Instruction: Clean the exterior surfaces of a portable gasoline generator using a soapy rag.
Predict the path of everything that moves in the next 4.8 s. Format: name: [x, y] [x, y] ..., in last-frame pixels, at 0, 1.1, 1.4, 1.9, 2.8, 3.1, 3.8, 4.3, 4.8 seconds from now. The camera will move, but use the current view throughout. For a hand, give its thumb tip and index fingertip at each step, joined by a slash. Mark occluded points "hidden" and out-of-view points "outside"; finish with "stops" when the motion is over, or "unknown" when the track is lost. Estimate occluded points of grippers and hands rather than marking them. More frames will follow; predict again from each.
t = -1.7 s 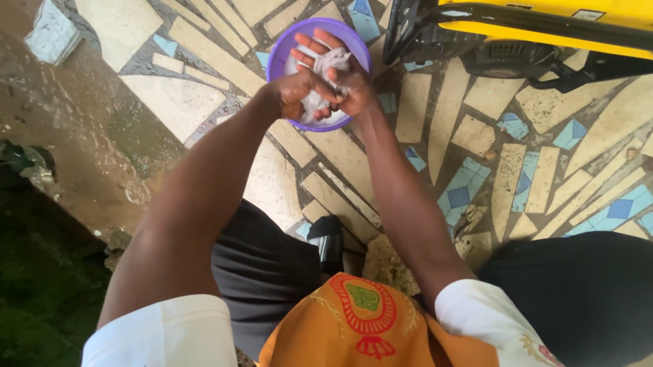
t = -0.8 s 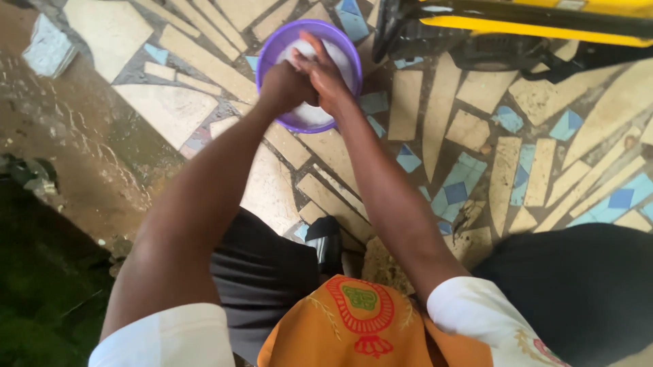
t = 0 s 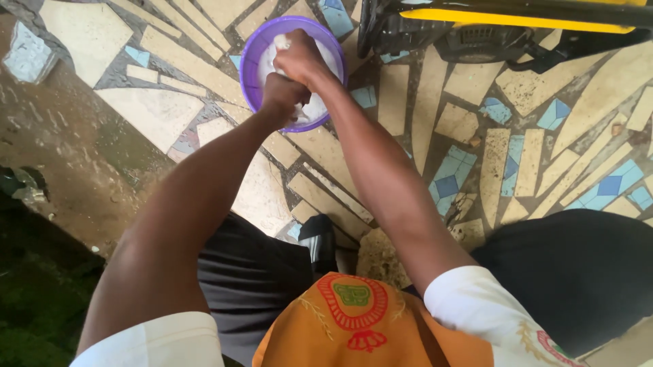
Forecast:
white soapy rag: [283, 51] [292, 66] [292, 54] [301, 51] [590, 42] [577, 35] [453, 99] [478, 60] [435, 85]
left hand: [308, 87]/[306, 95] [296, 88]/[296, 87] [302, 94]/[283, 89] [272, 95]/[272, 81] outside outside [537, 5]/[497, 24] [519, 14]/[499, 16] [517, 14]/[482, 24]
right hand: [280, 57]/[282, 44] [297, 57]/[298, 61] [273, 49]/[297, 37] [292, 81]/[321, 38] [559, 26]/[603, 11] [566, 29]/[611, 14] [487, 87]/[485, 81] [424, 50]/[468, 43] [430, 78]/[434, 77]

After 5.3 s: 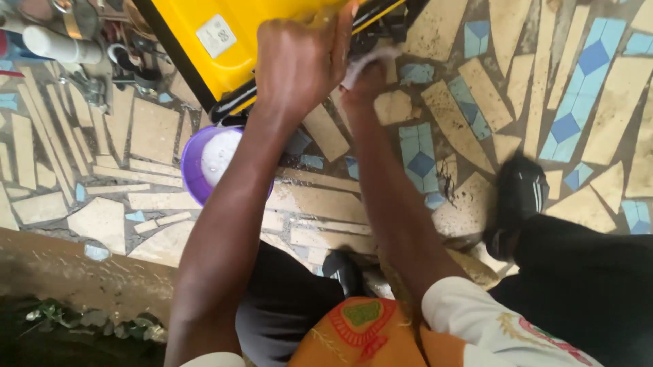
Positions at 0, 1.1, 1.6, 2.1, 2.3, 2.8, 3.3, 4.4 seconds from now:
white soapy rag: [367, 63] [411, 16] outside outside outside outside hidden [329, 143]
left hand: [351, 11]/[334, 30] outside/[401, 12] [382, 17]/[366, 51] [366, 10]/[356, 38] [359, 36]/[359, 12] [360, 38]/[359, 17] [352, 51]/[355, 22] [338, 169]/[315, 158]
right hand: [365, 56]/[364, 48] [408, 13]/[399, 9] outside outside outside outside outside [339, 155]/[324, 121]

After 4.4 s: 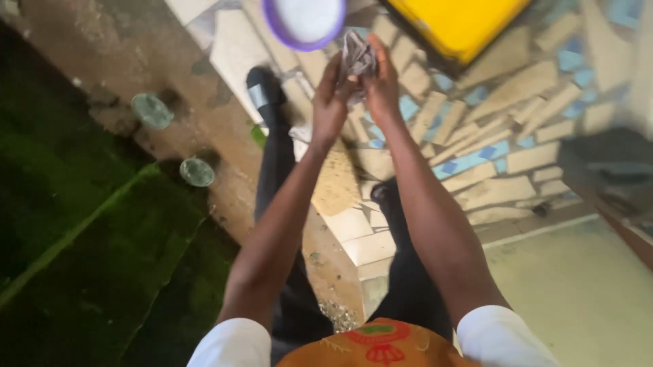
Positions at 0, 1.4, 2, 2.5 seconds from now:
white soapy rag: [356, 61] [288, 40] [257, 29] [244, 18]
purple plastic bowl: [304, 14] [282, 9] outside outside
left hand: [349, 86]/[336, 60] [291, 41]/[300, 40] [277, 49]/[272, 35] [256, 20]/[264, 16]
right hand: [354, 77]/[365, 40] [320, 41]/[340, 35] [306, 34]/[307, 16] [239, 11]/outside

